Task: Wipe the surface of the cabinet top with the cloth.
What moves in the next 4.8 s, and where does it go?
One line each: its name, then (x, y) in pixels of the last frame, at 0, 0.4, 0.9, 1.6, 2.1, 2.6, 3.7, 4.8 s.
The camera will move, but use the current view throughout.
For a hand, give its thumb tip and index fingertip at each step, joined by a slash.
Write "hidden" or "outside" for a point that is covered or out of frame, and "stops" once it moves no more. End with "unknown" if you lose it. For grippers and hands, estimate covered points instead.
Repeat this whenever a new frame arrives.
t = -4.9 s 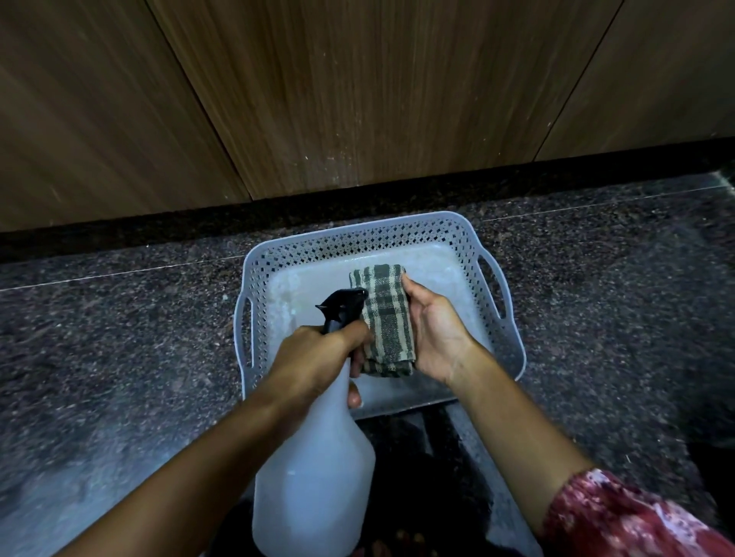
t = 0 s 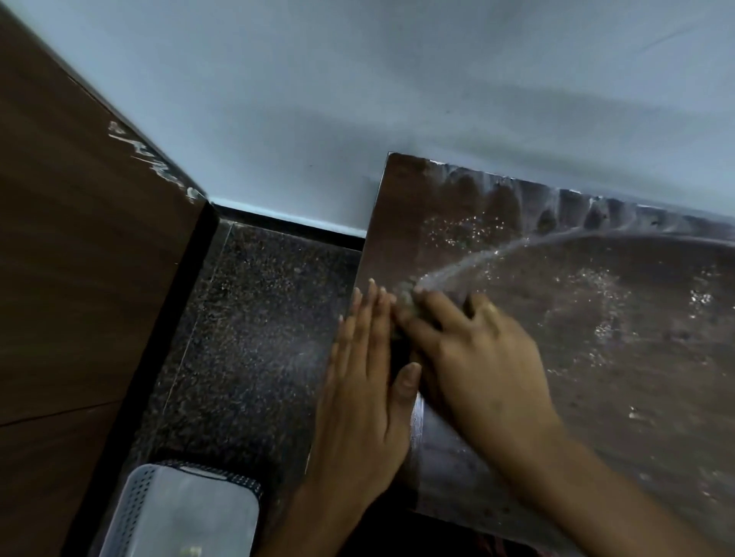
green and white checked cloth: (408, 299) (424, 154) (423, 344) (448, 362) (464, 166) (455, 339) (475, 280) (477, 507)
left hand: (411, 361)/(383, 291) (431, 348)/(396, 288) (396, 352)/(393, 295) (428, 371)/(414, 311) (440, 369)/(415, 308) (404, 370)/(414, 309) (427, 370)/(416, 315) (441, 378)/(434, 322)
right hand: (417, 354)/(405, 306) (445, 157)/(439, 123) (428, 403)/(432, 348) (443, 421)/(449, 370) (489, 169)/(484, 154) (459, 391)/(470, 340) (493, 320)/(497, 279) outside/(484, 502)

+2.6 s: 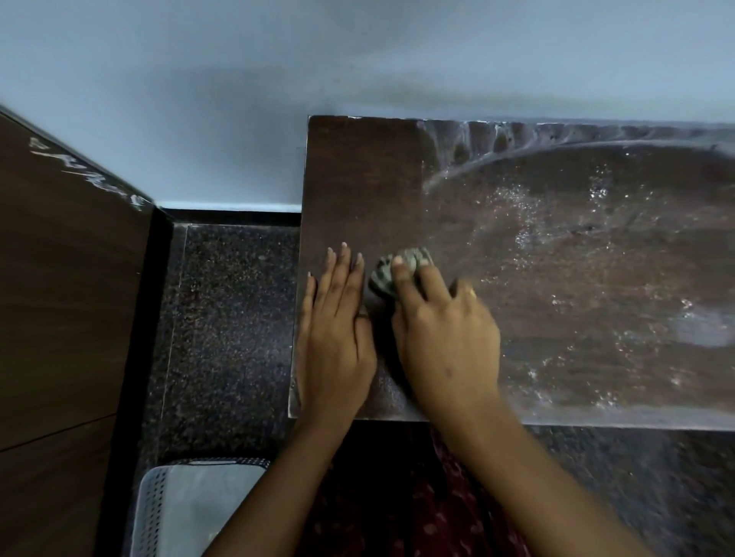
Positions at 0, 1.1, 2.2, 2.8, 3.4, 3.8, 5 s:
green and white checked cloth: (399, 271) (407, 216) (439, 403) (441, 228) (455, 179) (462, 348) (471, 132)
left hand: (356, 305)/(356, 252) (379, 302)/(362, 258) (391, 305)/(377, 260) (409, 292)/(399, 242) (409, 290)/(400, 242) (411, 289)/(400, 241) (452, 329)/(442, 280)
right hand: (410, 315)/(411, 269) (429, 248)/(425, 212) (457, 446)/(445, 399) (462, 255)/(455, 221) (474, 185)/(468, 157) (464, 409)/(467, 353) (500, 126)/(492, 109)

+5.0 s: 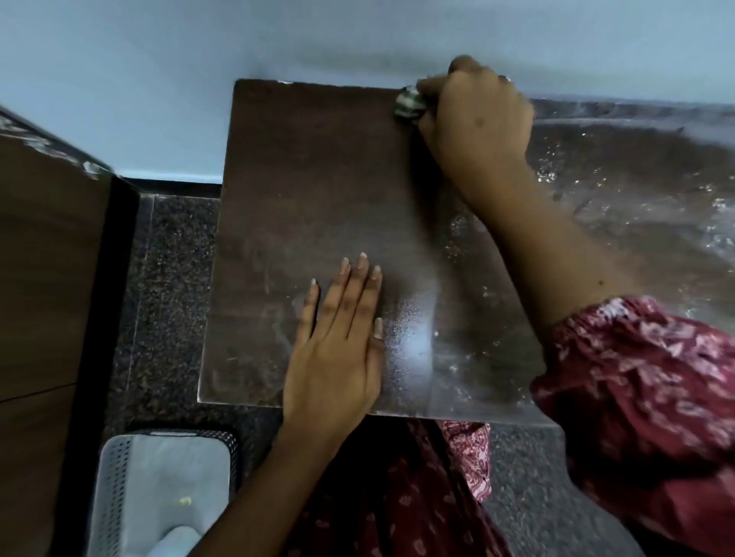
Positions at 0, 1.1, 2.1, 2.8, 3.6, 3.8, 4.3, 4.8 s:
green and white checked cloth: (410, 103) (443, 404) (460, 110) (472, 413) (482, 167) (484, 105) (508, 237) (518, 416)
left hand: (374, 320)/(370, 267) (410, 321)/(403, 266) (415, 221)/(418, 162) (461, 301)/(464, 254) (449, 326)/(444, 272) (449, 326)/(444, 272) (450, 326)/(445, 270) (456, 320)/(447, 268)
right hand: (438, 97)/(435, 77) (453, 448)/(444, 406) (483, 107)/(472, 89) (484, 452)/(470, 408) (500, 169)/(489, 137) (522, 93)/(508, 73) (516, 266)/(517, 233) (529, 461)/(515, 423)

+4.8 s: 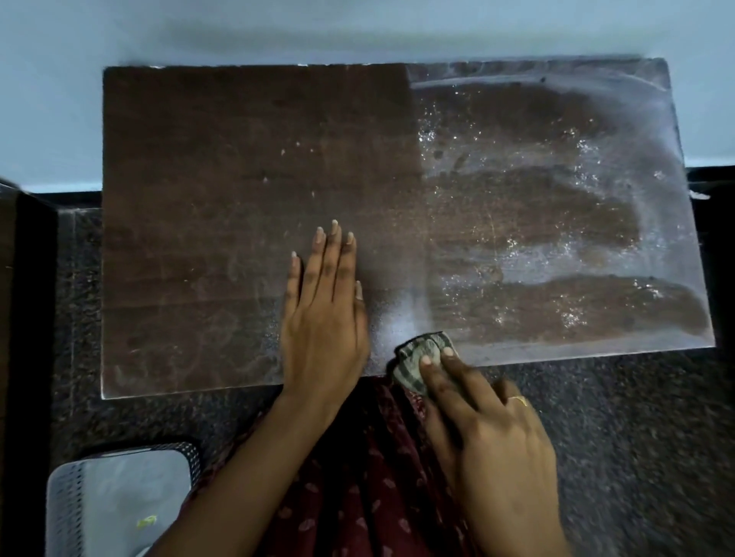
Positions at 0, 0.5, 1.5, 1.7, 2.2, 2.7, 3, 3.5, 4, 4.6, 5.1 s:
green and white checked cloth: (421, 361) (415, 191) (436, 257) (442, 327) (463, 276) (434, 78) (442, 65) (478, 289) (508, 336) (483, 114) (497, 101)
left hand: (355, 280)/(343, 232) (386, 236)/(370, 185) (392, 225)/(376, 175) (393, 226)/(380, 179) (429, 251)/(413, 201) (405, 168)/(397, 117) (410, 166)/(398, 116) (457, 229)/(461, 188) (467, 285)/(448, 228) (466, 235)/(450, 187) (466, 235)/(450, 184)
right hand: (429, 398)/(423, 369) (431, 205)/(426, 190) (439, 293)/(446, 266) (445, 364)/(443, 334) (473, 304)/(470, 276) (457, 69)/(450, 55) (463, 63)/(455, 57) (478, 328)/(480, 296) (523, 370)/(517, 338) (503, 114)/(493, 93) (514, 109)/(508, 88)

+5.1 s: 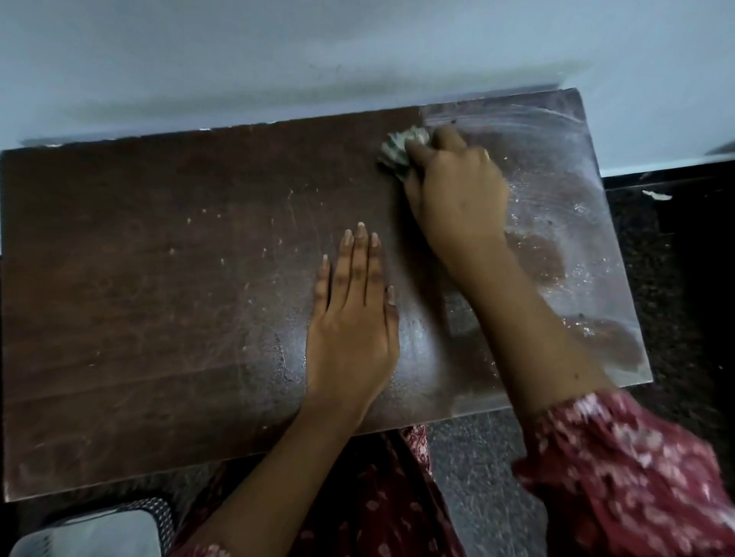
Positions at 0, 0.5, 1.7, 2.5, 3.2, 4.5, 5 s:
green and white checked cloth: (403, 150) (439, 351) (419, 122) (478, 332) (499, 296) (521, 344) (541, 319)
left hand: (384, 288)/(365, 237) (385, 288)/(367, 237) (433, 338)/(415, 281) (433, 337)/(416, 279) (446, 318)/(423, 263) (467, 334)/(448, 275) (488, 288)/(451, 228)
right hand: (419, 158)/(414, 136) (446, 389)/(445, 353) (441, 112)/(434, 91) (486, 367)/(487, 330) (509, 319)/(506, 290) (531, 380)/(524, 345) (557, 346)/(548, 317)

